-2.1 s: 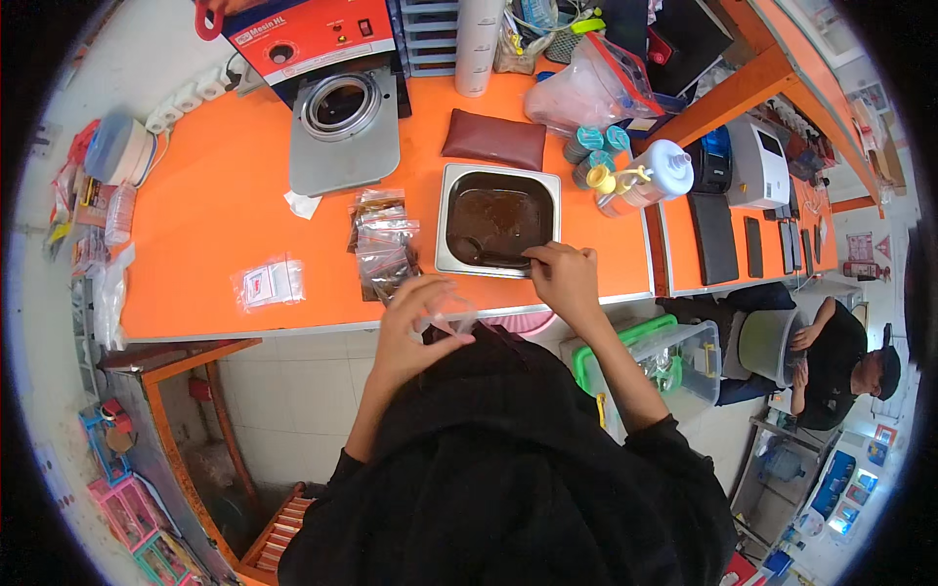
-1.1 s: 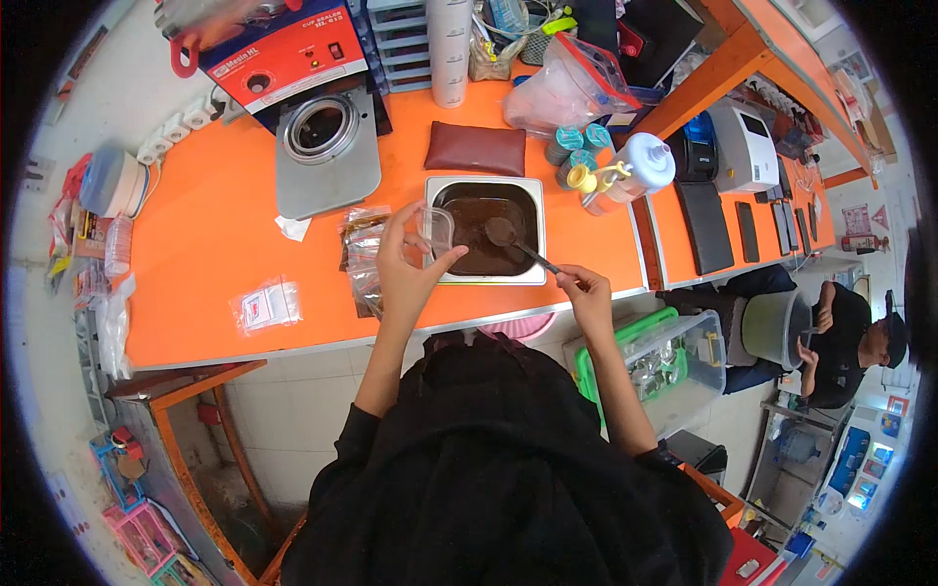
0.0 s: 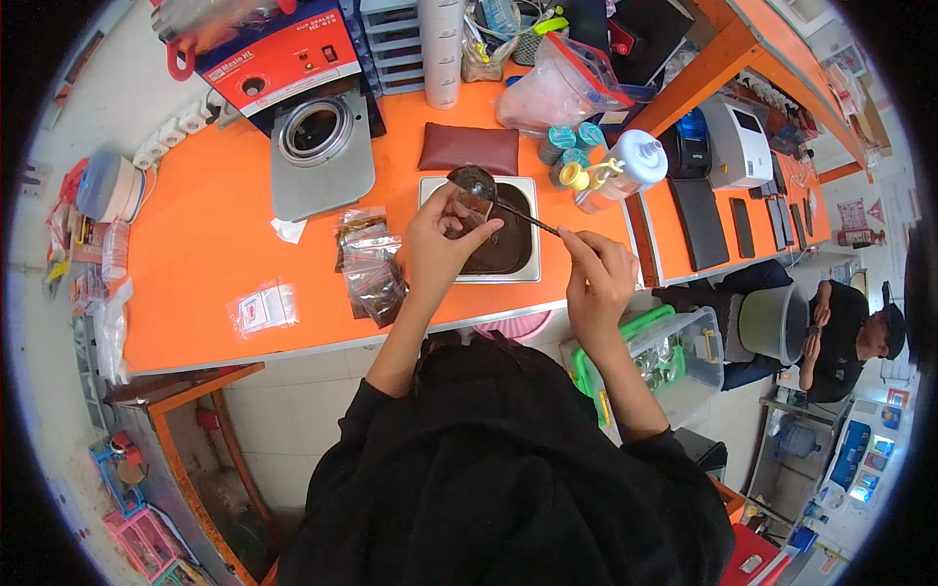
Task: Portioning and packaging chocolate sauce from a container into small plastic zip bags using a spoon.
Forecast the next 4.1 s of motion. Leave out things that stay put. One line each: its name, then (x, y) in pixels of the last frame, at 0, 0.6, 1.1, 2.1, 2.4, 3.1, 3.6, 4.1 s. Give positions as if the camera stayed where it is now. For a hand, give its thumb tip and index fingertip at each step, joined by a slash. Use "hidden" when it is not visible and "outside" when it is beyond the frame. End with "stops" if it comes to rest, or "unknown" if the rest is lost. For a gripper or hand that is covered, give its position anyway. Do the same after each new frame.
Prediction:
black long-handled spoon: (525, 217) (524, 245) (498, 241) stops
small clear zip bag: (467, 214) (470, 216) (491, 265) (385, 288) (369, 266) (367, 281) stops
stack of empty zip bags: (264, 308) (264, 308) (264, 308) (264, 308) (264, 308) (274, 312) (273, 318) (263, 288)
left hand: (494, 228)/(467, 184) (493, 233)/(460, 183) (471, 242)/(473, 237) (407, 290)/(367, 271) (403, 276)/(363, 244) (266, 310)/(252, 305) (264, 308)/(268, 311) (259, 306)/(245, 301)
right hand: (574, 253)/(564, 230) (532, 247)/(536, 229) (506, 254)/(509, 257) (510, 290)/(514, 294) (508, 297)/(513, 301) (343, 335)/(339, 321) (302, 320)/(308, 305) (331, 273)/(330, 264)

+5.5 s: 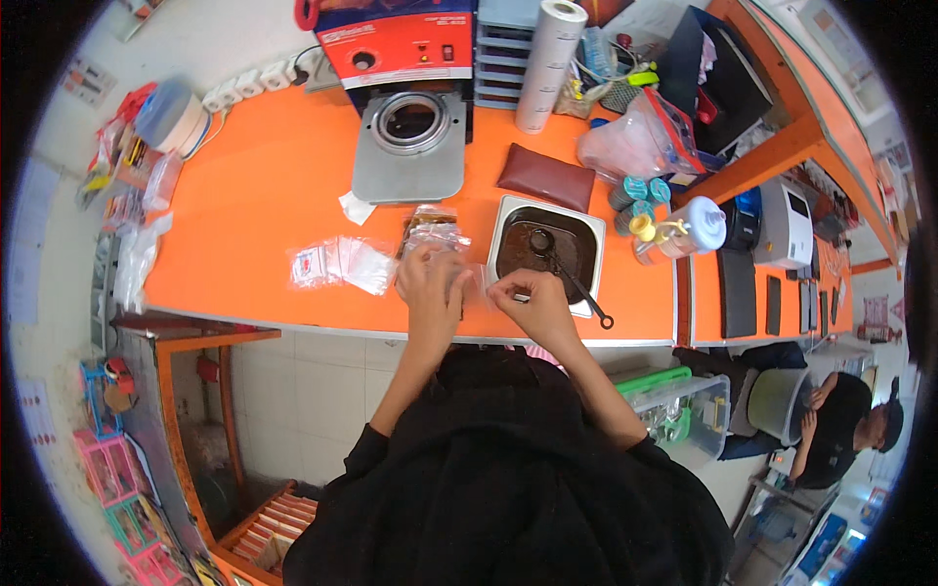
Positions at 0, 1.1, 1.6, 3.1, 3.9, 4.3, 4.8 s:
black long-handled spoon: (570, 278) (570, 278) (570, 278) (577, 286) (602, 251) (598, 262) (572, 277)
small clear zip bag: (475, 283) (505, 283) (499, 306) (491, 252) (546, 228) (542, 229) (555, 250)
left hand: (474, 271)/(466, 269) (481, 285)/(483, 274) (511, 327)/(511, 281) (497, 278)/(489, 232) (551, 252)/(546, 206) (548, 250)/(540, 206) (561, 277)/(553, 216)
right hand: (495, 292)/(497, 290) (527, 300)/(537, 295) (539, 297)/(562, 287) (595, 317)/(596, 308) (633, 306)/(638, 281) (614, 306)/(618, 284) (553, 271)/(573, 258)

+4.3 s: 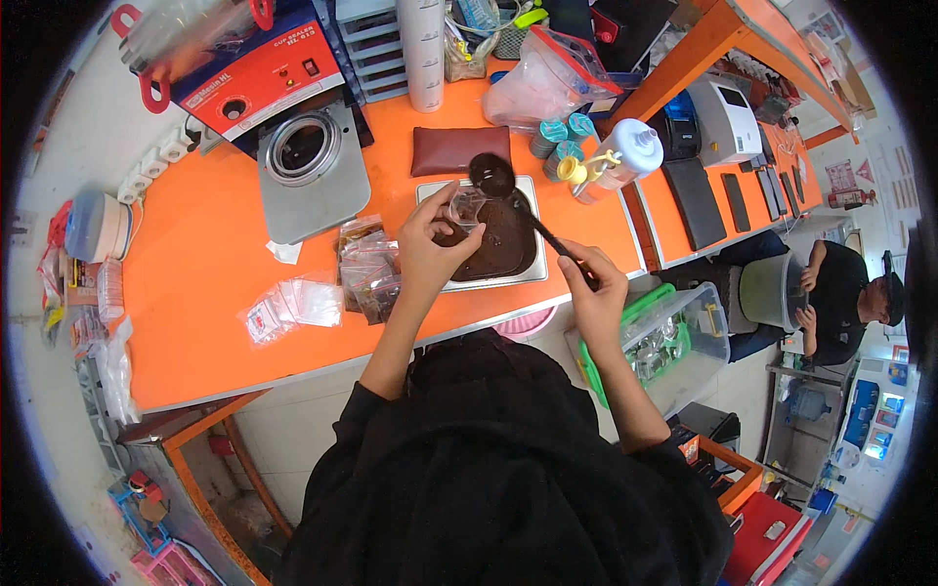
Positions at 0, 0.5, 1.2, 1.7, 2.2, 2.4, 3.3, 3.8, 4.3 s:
black long-handled spoon: (535, 223) (515, 245) stops
small clear zip bag: (465, 209) (480, 231) (460, 284) (381, 304) stops
small clear zip bag: hidden hidden hidden hidden (328, 306) (389, 287) (468, 248) (457, 280) (462, 299)
left hand: (479, 228)/(456, 186) (497, 255)/(468, 196) (443, 276)/(440, 272) (345, 300)/(338, 291) (337, 296)/(337, 288) (377, 304)/(391, 289) (441, 282)/(437, 288) (440, 292)/(448, 301) (450, 310)/(452, 289)
right hand: (565, 264)/(562, 240) (487, 251)/(503, 231) (470, 280)/(479, 272) (495, 295)/(495, 291) (437, 307)/(434, 295) (407, 304)/(400, 298) (448, 288)/(453, 287) (443, 310)/(449, 310) (485, 298)/(501, 292)

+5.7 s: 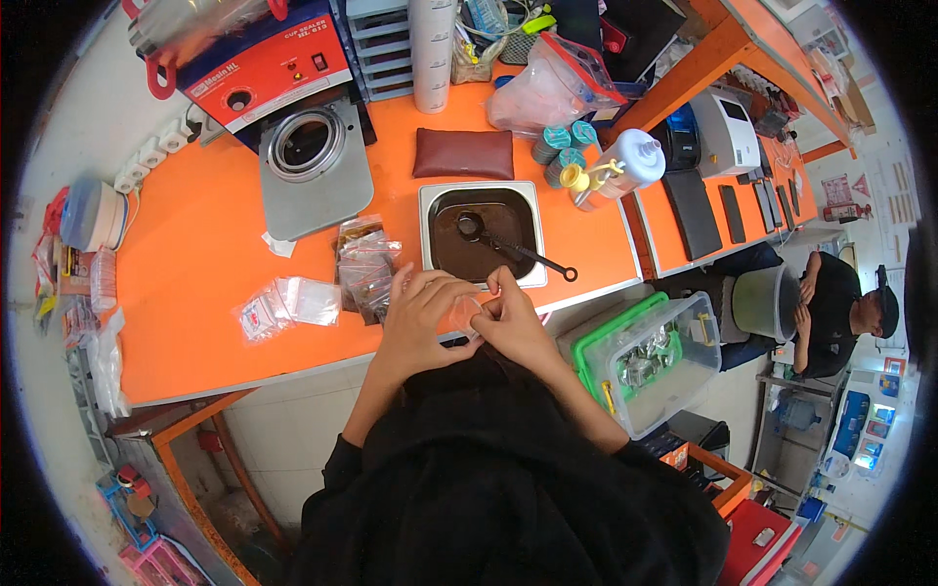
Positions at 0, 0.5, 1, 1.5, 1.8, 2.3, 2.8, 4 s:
black long-handled spoon: (519, 249) (513, 250) (496, 253) (507, 271) (525, 256) (532, 232) (523, 241) (514, 251)
small clear zip bag: (465, 312) (396, 298) (356, 300) (385, 292) (426, 274) (466, 240) (462, 233) (482, 288)
left hand: (476, 338)/(475, 292) (407, 317)/(380, 272) (358, 316)/(332, 271) (409, 314)/(374, 270) (446, 291)/(421, 248) (482, 253)/(456, 210) (483, 244)/(465, 215) (467, 278)/(468, 274)
right hand: (476, 317)/(492, 293) (540, 257)/(554, 249) (534, 261)/(522, 250) (535, 285)/(529, 274) (550, 275)/(546, 267) (568, 267)/(566, 247) (560, 271)/(558, 250) (485, 284)/(492, 281)

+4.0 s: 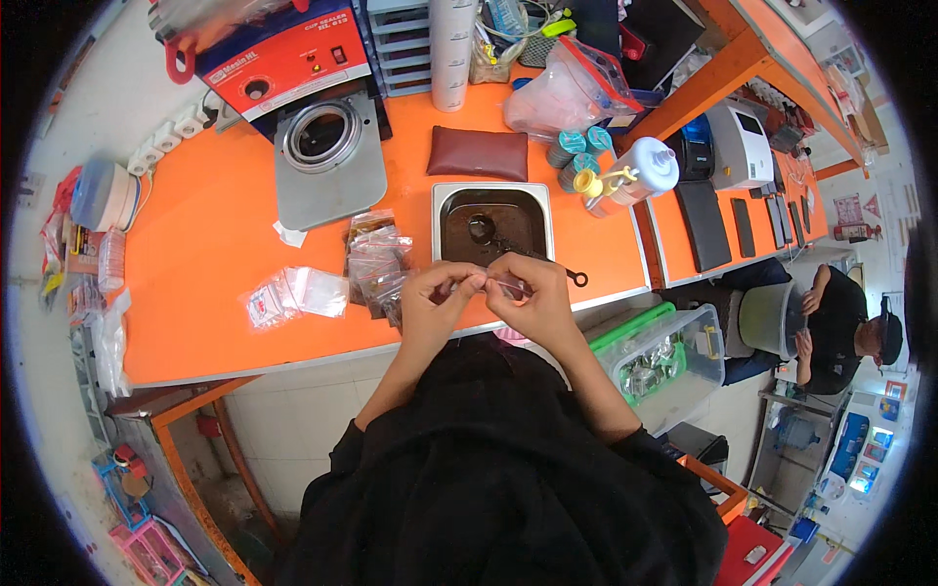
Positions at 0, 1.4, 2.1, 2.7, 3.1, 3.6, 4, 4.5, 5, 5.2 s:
small clear zip bag: (491, 287) (404, 297) stops
small clear zip bag: hidden (297, 334) (321, 326) (493, 277) (471, 316) (456, 321) (457, 319) (472, 322) (467, 304) (477, 327)
crumpled white tissue: (290, 234) (299, 216) (309, 244) stops
left hand: (476, 276)/(477, 273) (308, 341)/(303, 325) (325, 325)/(333, 311) (433, 319)/(432, 307) (466, 325)/(470, 324) (470, 322)/(471, 327) (464, 319)/(464, 325) (467, 317)/(468, 334) (447, 317)/(446, 308) (482, 344)/(484, 313)
right hand: (494, 284)/(501, 281) (317, 227)/(313, 212) (346, 278)/(349, 274) (481, 311)/(484, 310) (469, 337)/(473, 329) (467, 340)/(466, 315) (474, 325)/(465, 317) (474, 328)/(477, 341) (489, 312)/(496, 307) (490, 318)/(503, 299)

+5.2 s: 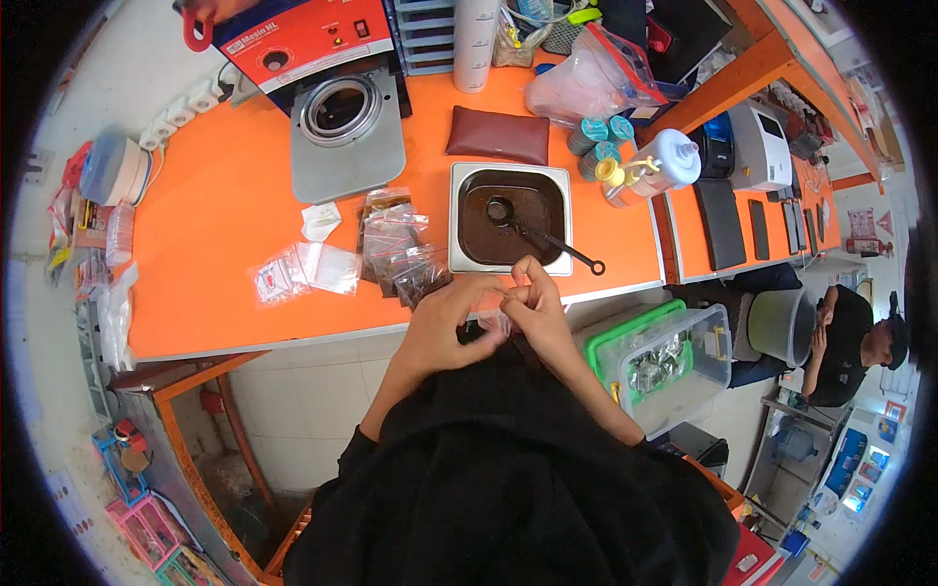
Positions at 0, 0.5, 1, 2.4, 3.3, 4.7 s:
black long-handled spoon: (548, 239) (542, 238) (520, 260) (545, 226) (547, 235) (547, 235)
small clear zip bag: (490, 311) (431, 284) (410, 269) (481, 215) (493, 247) (422, 273)
left hand: (494, 328)/(498, 296) (457, 305)/(436, 254) (427, 286)/(394, 246) (505, 235)/(476, 189) (519, 270)/(485, 208) (352, 274)/(345, 265)
right hand: (503, 302)/(517, 283) (565, 246)/(579, 240) (557, 265)/(542, 252) (592, 270)/(590, 244) (505, 260)/(516, 244) (418, 321)/(394, 296)

